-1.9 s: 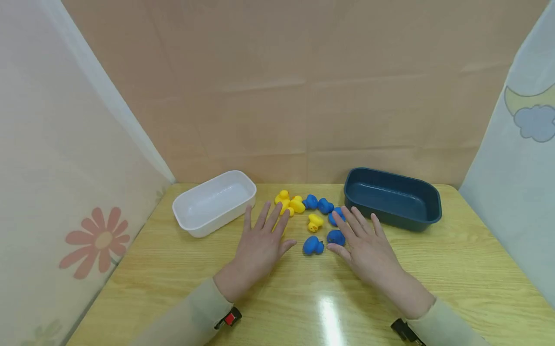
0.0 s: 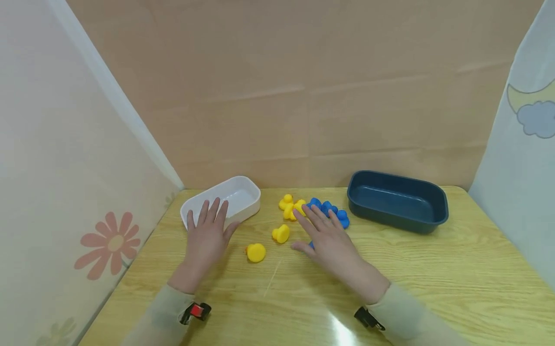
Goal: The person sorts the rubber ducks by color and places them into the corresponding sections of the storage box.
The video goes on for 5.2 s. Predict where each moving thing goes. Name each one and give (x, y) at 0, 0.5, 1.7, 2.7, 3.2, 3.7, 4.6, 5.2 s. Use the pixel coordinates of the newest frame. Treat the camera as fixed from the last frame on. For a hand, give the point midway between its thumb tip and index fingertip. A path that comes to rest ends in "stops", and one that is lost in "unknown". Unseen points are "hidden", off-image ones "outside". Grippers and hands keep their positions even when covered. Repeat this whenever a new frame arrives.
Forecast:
white plastic tray: (220, 206) (220, 206) (220, 208) (228, 204) (234, 205) (238, 204) stops
yellow rubber duck: (256, 253) (256, 253) (256, 253) (256, 253) (252, 253) (252, 255) (257, 227) (264, 203)
left hand: (233, 215) (215, 212) (195, 213) (194, 207) (199, 203) stops
right hand: (297, 230) (284, 236) (262, 246) (255, 251) (255, 255) (258, 256) (266, 227) (274, 202)

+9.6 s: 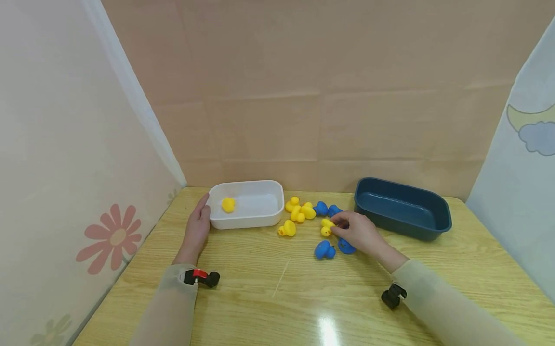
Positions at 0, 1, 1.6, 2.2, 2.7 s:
yellow rubber duck: (327, 228) (311, 210) (289, 203) (277, 204) (261, 212)
right hand: (336, 228) (320, 210) (296, 202) (285, 204) (284, 202)

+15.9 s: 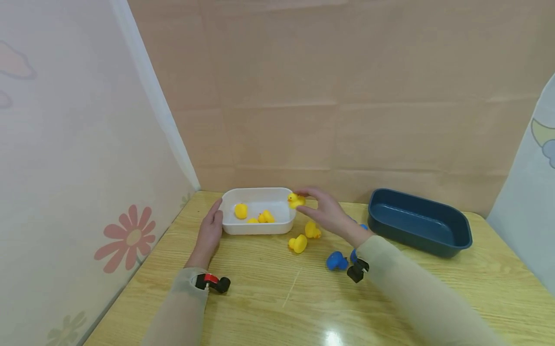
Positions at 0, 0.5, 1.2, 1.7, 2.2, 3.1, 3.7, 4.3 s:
yellow rubber duck: (297, 201) (288, 200) (282, 220) stops
right hand: (300, 201) (291, 199) (294, 197) (307, 202) (314, 211) (314, 223) stops

